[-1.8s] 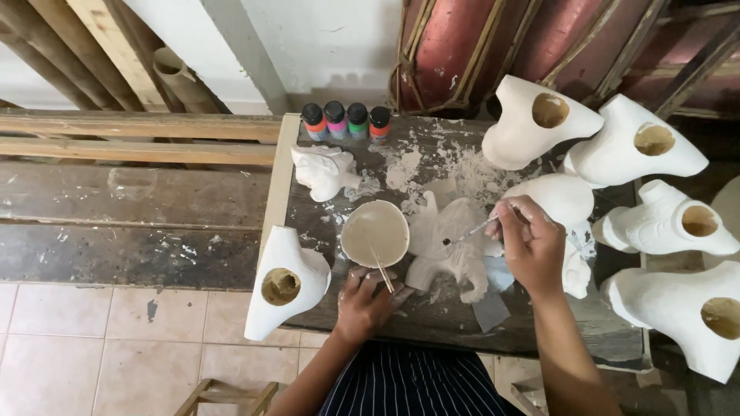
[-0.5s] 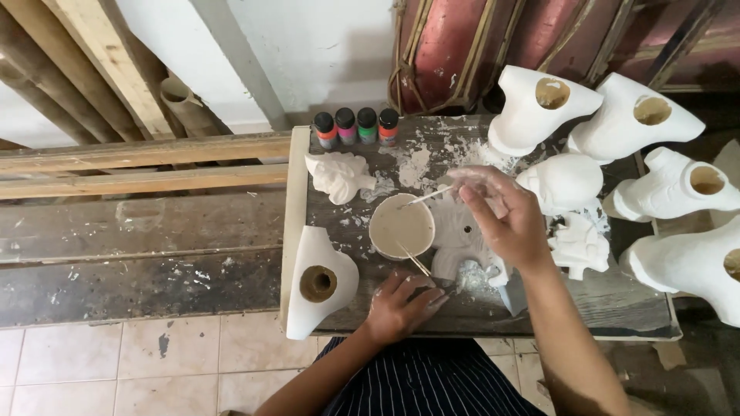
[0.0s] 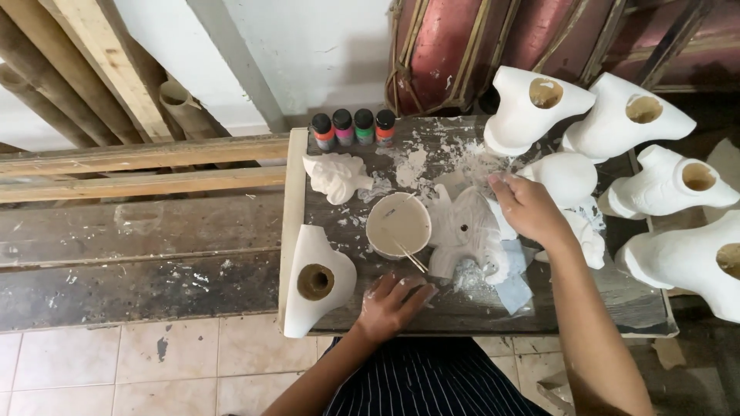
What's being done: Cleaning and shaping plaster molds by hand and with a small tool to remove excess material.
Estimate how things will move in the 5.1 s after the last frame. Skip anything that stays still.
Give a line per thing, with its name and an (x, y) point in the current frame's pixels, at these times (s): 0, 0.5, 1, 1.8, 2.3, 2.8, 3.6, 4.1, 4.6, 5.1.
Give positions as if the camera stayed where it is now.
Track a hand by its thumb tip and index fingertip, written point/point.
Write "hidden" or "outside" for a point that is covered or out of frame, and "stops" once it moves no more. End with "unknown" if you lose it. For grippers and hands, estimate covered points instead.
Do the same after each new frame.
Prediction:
carved plaster puppet head: (465, 231) (465, 232) (483, 229) (561, 230) (588, 245) (605, 229) (512, 229) (490, 232) (476, 228) (475, 221)
left hand: (432, 296)/(432, 285) (431, 283)/(432, 275) (445, 289)/(442, 280) (525, 310)/(478, 265) (544, 324)/(468, 275) (602, 333)/(514, 263) (516, 300)/(439, 286) (498, 299)/(436, 344) (501, 274)/(458, 261) (495, 269)/(468, 255)
right hand: (490, 178)/(493, 176) (501, 174)/(493, 181) (556, 204)/(535, 181) (629, 231)/(634, 163) (654, 244)/(702, 166) (660, 163)/(642, 131) (581, 163)/(544, 160) (526, 168)/(528, 203) (473, 167)/(516, 180) (459, 162)/(501, 173)

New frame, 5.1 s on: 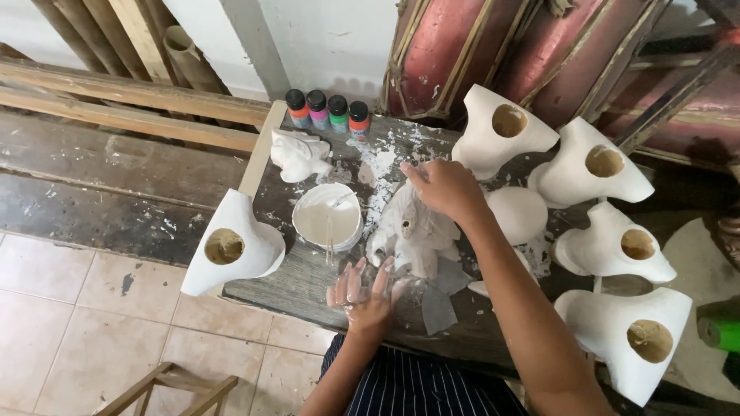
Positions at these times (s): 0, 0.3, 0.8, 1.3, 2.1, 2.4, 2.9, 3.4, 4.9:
carved plaster puppet head: (412, 231) (410, 231) (406, 216) stops
thin blue-handled brush: (340, 200) (340, 200) (340, 200) (340, 200) (340, 200) (340, 200) (390, 216) (443, 233) (412, 225)
left hand: (412, 282)/(384, 261) (405, 284)/(384, 250) (397, 306)/(379, 288) (365, 297)/(378, 294) (351, 299)/(352, 286) (338, 290)/(337, 281) (341, 287)/(333, 278) (338, 286)/(332, 275) (353, 267)/(359, 261)
right hand: (401, 166)/(437, 188) (421, 187)/(426, 174) (442, 293)/(455, 278) (401, 296)/(453, 287) (407, 233)/(401, 228) (335, 199)/(340, 175) (335, 223)/(324, 209) (476, 228)/(470, 226) (421, 211)/(416, 218)

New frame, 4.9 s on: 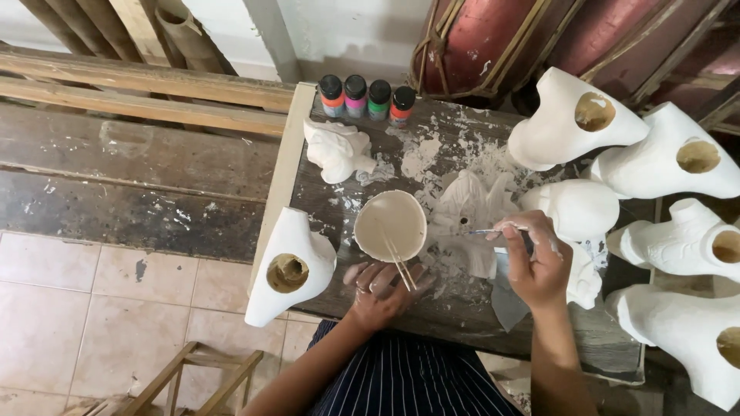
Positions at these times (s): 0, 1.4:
right hand: (511, 224)/(501, 231) (492, 228)/(484, 234)

